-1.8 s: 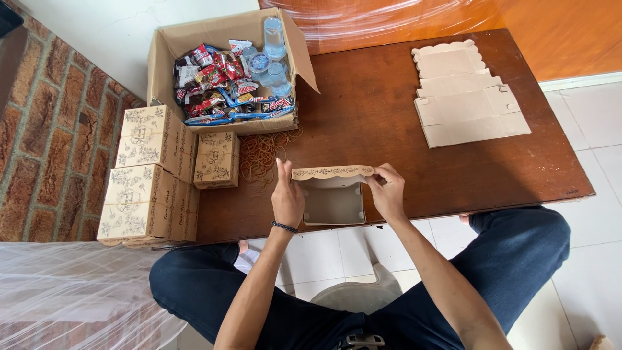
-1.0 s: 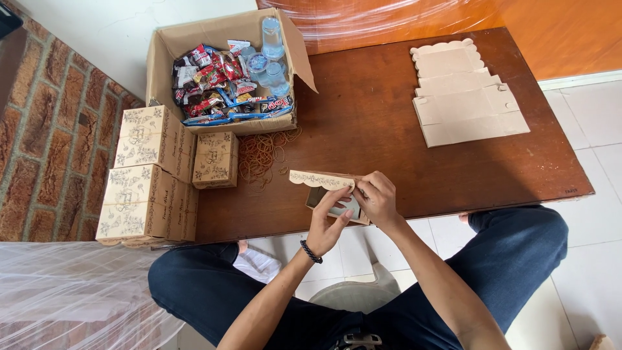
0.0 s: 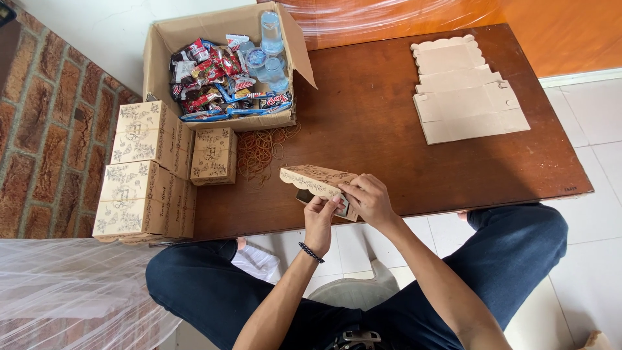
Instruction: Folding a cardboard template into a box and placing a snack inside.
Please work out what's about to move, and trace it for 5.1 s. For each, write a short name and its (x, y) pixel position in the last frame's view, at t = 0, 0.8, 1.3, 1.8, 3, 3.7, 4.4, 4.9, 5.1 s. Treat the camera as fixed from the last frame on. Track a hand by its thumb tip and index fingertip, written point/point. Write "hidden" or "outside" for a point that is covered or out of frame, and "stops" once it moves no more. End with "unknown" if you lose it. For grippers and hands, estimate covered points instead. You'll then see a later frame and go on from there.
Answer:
small kraft cardboard box with scalloped lid: (321, 190) (310, 191) (308, 187) stops

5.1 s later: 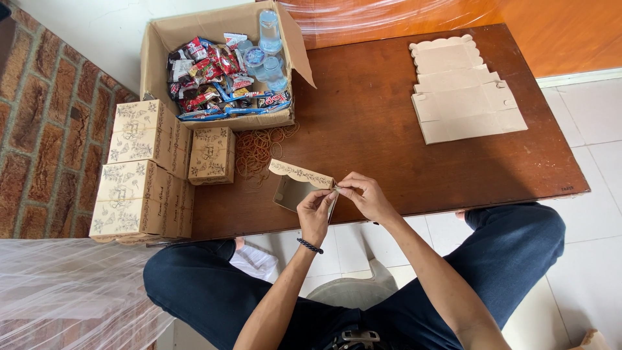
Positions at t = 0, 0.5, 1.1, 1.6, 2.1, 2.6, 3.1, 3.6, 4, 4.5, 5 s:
small kraft cardboard box with scalloped lid: (303, 188) (307, 185) (306, 183) (307, 182) (324, 185) (337, 184) (337, 180) (336, 178) (336, 179) (335, 177) (337, 173)
left hand: (335, 192)/(333, 190) (328, 190)/(331, 188) (334, 192)/(337, 191) (331, 192)/(337, 189) (344, 208)/(345, 191) (354, 214)/(350, 202) (353, 216)/(351, 204) (354, 218)/(353, 207) (355, 222)/(354, 210) (319, 195)/(293, 177) (326, 195)/(308, 184)
right hand: (338, 189)/(334, 188) (340, 187)/(336, 188) (338, 190)/(336, 190) (329, 203)/(334, 172) (360, 177)/(354, 163) (373, 167)/(377, 158) (358, 176)/(361, 163) (356, 190)/(360, 166) (365, 189)/(360, 168) (365, 183)/(365, 159) (368, 176)/(369, 154)

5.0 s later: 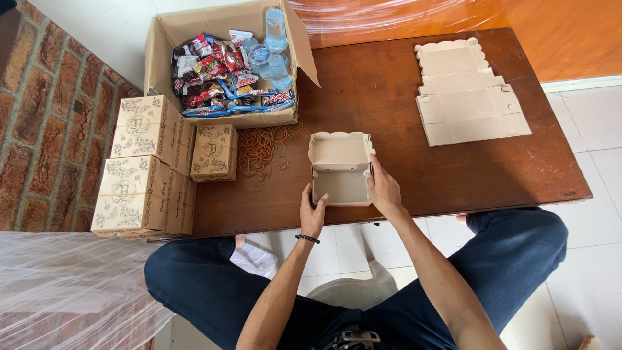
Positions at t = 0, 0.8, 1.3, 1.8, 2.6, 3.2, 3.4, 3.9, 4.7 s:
red and brown snack packet: (201, 97) (201, 97) (201, 97) (189, 97) (226, 89) (333, 217) (339, 217) (348, 209) (348, 180)
left hand: (328, 194)/(310, 183) (304, 173)/(284, 164) (236, 119)/(226, 111) (213, 92)/(193, 90) (237, 111)/(219, 91) (333, 224)/(334, 209) (333, 217)/(337, 205) (327, 208)/(320, 203) (320, 216)/(323, 187)
right hand: (370, 176)/(372, 154) (407, 161)/(407, 154) (402, 185)/(406, 177) (405, 194)/(408, 185) (409, 198)/(414, 188) (329, 228)/(354, 185) (328, 223)/(349, 191) (338, 212)/(353, 189) (339, 172)/(357, 165)

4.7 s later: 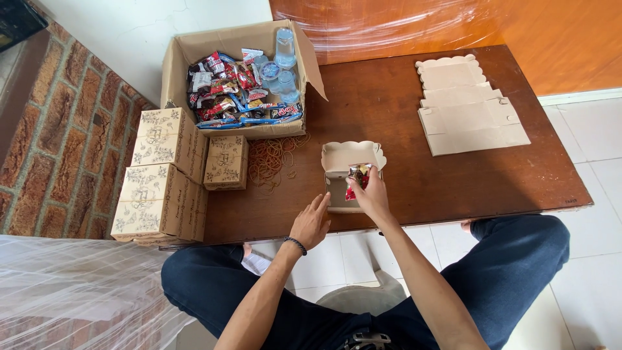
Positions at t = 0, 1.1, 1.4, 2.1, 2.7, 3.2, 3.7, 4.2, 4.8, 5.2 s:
red and brown snack packet: (357, 182) (339, 195) stops
left hand: (327, 222)/(330, 194) (334, 231)/(331, 200) (335, 233)/(332, 201) (336, 227)/(333, 197) (335, 230)/(332, 214) (337, 231)/(332, 205) (334, 228)/(326, 200) (336, 232)/(329, 203) (334, 230)/(336, 204) (329, 232)/(338, 204)
right hand: (346, 178)/(363, 172) (341, 202)/(349, 190) (350, 206)/(347, 203) (351, 206)/(346, 198) (344, 205)/(344, 200) (343, 206)/(335, 185) (340, 208)/(336, 184) (338, 211)/(334, 185) (394, 179)/(388, 172) (390, 198)/(385, 189)

